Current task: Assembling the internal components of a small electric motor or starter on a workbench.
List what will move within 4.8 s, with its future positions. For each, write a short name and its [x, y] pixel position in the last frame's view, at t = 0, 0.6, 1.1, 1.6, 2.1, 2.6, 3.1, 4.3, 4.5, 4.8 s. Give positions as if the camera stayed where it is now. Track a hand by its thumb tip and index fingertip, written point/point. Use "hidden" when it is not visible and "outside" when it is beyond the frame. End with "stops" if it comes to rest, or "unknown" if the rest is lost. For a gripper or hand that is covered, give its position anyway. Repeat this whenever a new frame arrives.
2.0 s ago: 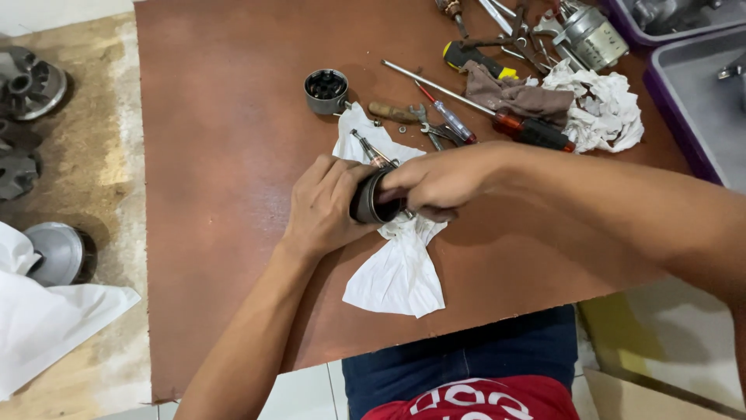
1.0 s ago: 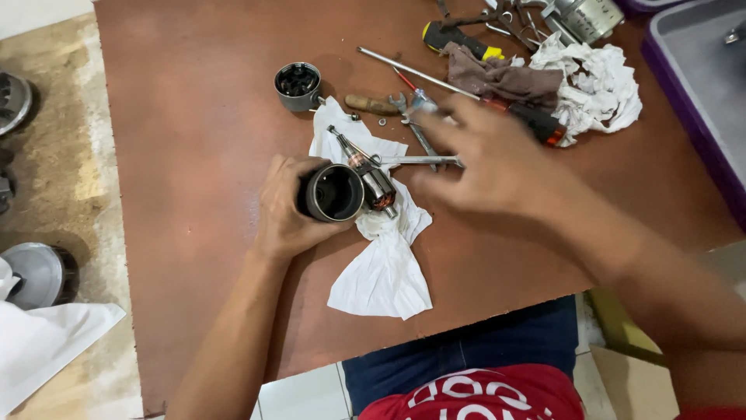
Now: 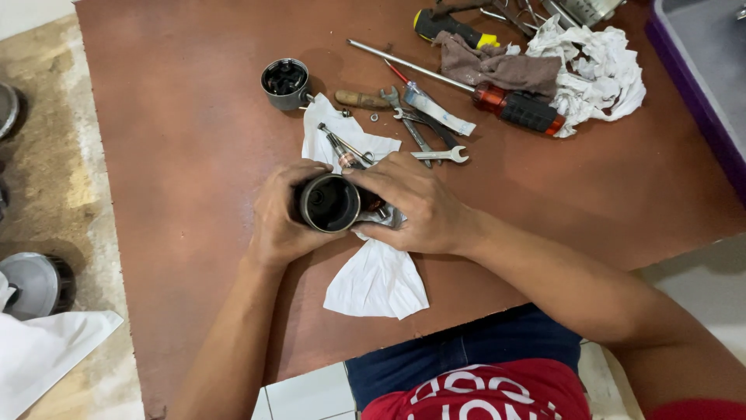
cylindrical metal motor housing: [328, 203] [300, 182] [301, 179] [310, 191] [319, 199] [326, 201] [324, 201] [354, 212] [353, 211] [340, 204]
motor armature with copper commutator: [356, 171] [356, 171] [363, 175] [391, 148] [410, 134] [375, 194] [336, 223] [362, 224] [367, 220] [367, 207]
left hand: [355, 222]/[321, 171] [335, 194]/[290, 155] [334, 195]/[291, 155] [339, 203]/[298, 162] [350, 215]/[312, 168] [354, 217]/[318, 169] [356, 220]/[319, 168] [364, 211]/[355, 180] [361, 212]/[356, 178] [353, 223]/[346, 170]
right hand: [350, 224]/[345, 172] [393, 163]/[389, 151] [355, 196]/[364, 165] [397, 148]/[389, 131] [428, 131]/[404, 114] [376, 220]/[382, 163] [348, 237]/[349, 197] [407, 206]/[399, 197] [411, 208]/[398, 187] [389, 206]/[397, 184]

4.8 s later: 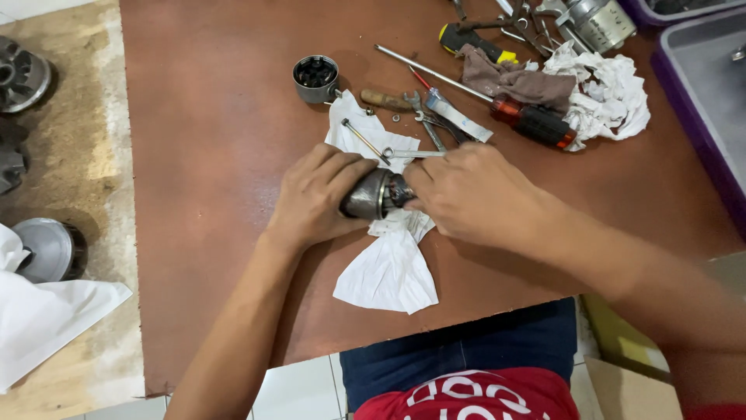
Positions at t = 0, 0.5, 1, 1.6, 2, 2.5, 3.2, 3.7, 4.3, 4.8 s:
cylindrical metal motor housing: [365, 194] [348, 183] [350, 180] [353, 178] [360, 177] [363, 178] stops
motor armature with copper commutator: [399, 190] [381, 180] [385, 181] [389, 179] [394, 178] [397, 181] [393, 179] stops
left hand: [374, 214]/[374, 161] [361, 216]/[359, 150] [368, 215]/[352, 153] [373, 209]/[352, 152] [383, 208]/[360, 153] [385, 207]/[362, 155] stops
right hand: [413, 197]/[421, 178] [393, 188]/[409, 174] [392, 191]/[402, 165] [396, 191]/[403, 167] [399, 190]/[411, 170] [393, 192]/[402, 172] [392, 192]/[407, 180] [390, 188]/[401, 181] [395, 192]/[392, 172] [389, 189]/[402, 191]

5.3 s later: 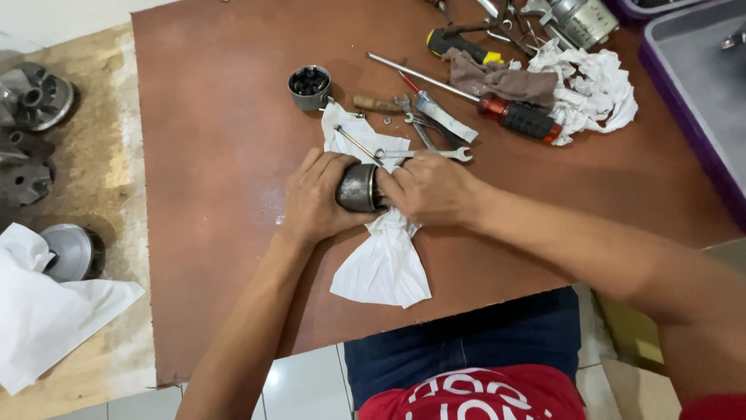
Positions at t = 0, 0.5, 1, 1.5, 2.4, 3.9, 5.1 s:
cylindrical metal motor housing: [358, 188] [355, 185] [356, 187] [358, 186] [361, 186] [364, 170] [350, 173]
motor armature with copper commutator: [381, 195] [385, 184] [386, 186] [386, 188] [388, 185] [413, 180] [392, 188]
left hand: [378, 210]/[357, 163] [380, 208]/[354, 163] [384, 208]/[357, 163] [383, 208]/[358, 162] [384, 209]/[359, 163] [351, 210]/[249, 95] [362, 172]/[364, 160]
right hand: [386, 190]/[374, 166] [400, 199]/[398, 175] [401, 191]/[398, 178] [393, 194]/[387, 173] [393, 195]/[410, 197] [406, 188]/[411, 167] [392, 186]/[392, 174]

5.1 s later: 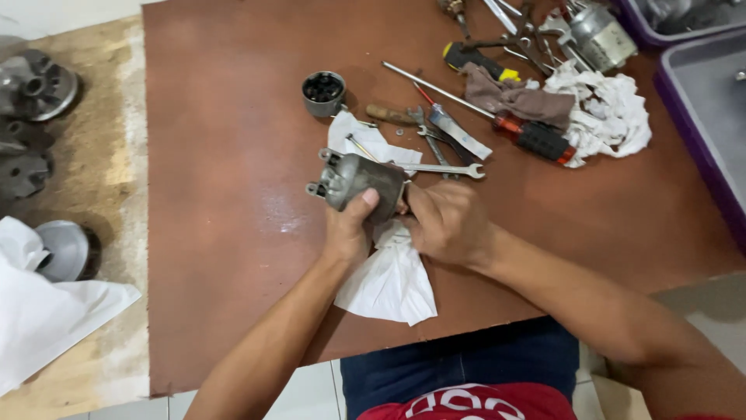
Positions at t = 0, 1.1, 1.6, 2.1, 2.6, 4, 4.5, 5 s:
cylindrical metal motor housing: [360, 187] [364, 190] [347, 181] [349, 185] [345, 181] [357, 182] [353, 183] [348, 181]
motor armature with copper commutator: [402, 204] [403, 204] [380, 196] [378, 196] [378, 194] [394, 198] [393, 200] [388, 197]
left hand: [373, 187]/[374, 174] [363, 184]/[386, 172] [326, 166]/[361, 161] [329, 165]/[370, 166] [329, 163]/[360, 163] [358, 170]/[363, 170] [354, 167]/[360, 168] [344, 166]/[360, 167]
right hand: [403, 203]/[403, 190] [401, 201]/[415, 229] [400, 196]/[407, 189] [393, 210]/[411, 207] [397, 206]/[407, 187] [387, 207]/[397, 184] [395, 209]/[402, 190] [391, 215]/[401, 191]

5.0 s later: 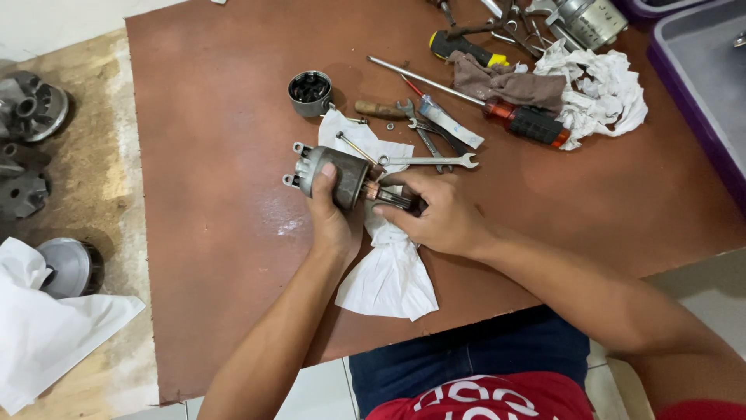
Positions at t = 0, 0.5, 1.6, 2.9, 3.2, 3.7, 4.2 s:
right hand: [375, 209]/[384, 184] [378, 199]/[381, 181] [396, 191]/[397, 210] [382, 203]/[383, 192] [386, 195]/[390, 182] [386, 201]/[391, 190] [384, 200]/[392, 196]

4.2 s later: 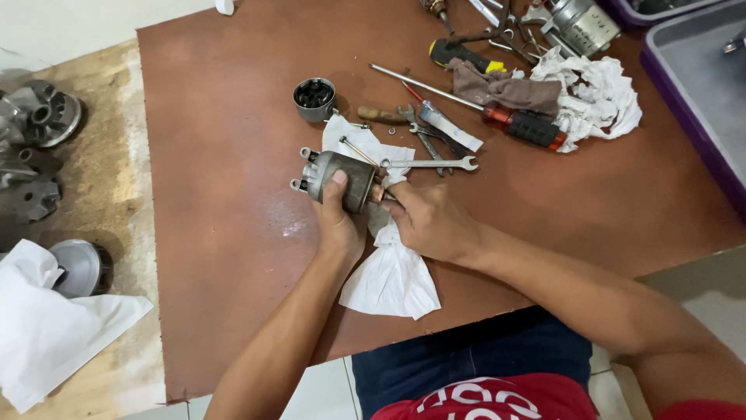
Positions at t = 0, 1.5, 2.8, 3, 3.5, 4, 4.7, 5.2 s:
cylindrical metal motor housing: [338, 181] [317, 180] [338, 185] [339, 183] [336, 171] [334, 161] [328, 163] [312, 164]
motor armature with copper commutator: [377, 194] [332, 191] [344, 190] [341, 183] [338, 168] [334, 149] [327, 147] [310, 151]
left hand: [336, 170]/[355, 167] [279, 160]/[335, 165] [302, 171]/[360, 170] [297, 171]/[365, 168] [296, 166]/[361, 161] [341, 169]/[354, 213] [346, 194]/[307, 154] [344, 182]/[313, 149]
right hand: [383, 204]/[391, 200] [375, 210]/[349, 168] [337, 213]/[344, 152] [336, 210]/[343, 150] [332, 200]/[340, 139] [327, 185]/[335, 127] [321, 189]/[329, 126] [321, 186]/[305, 122]

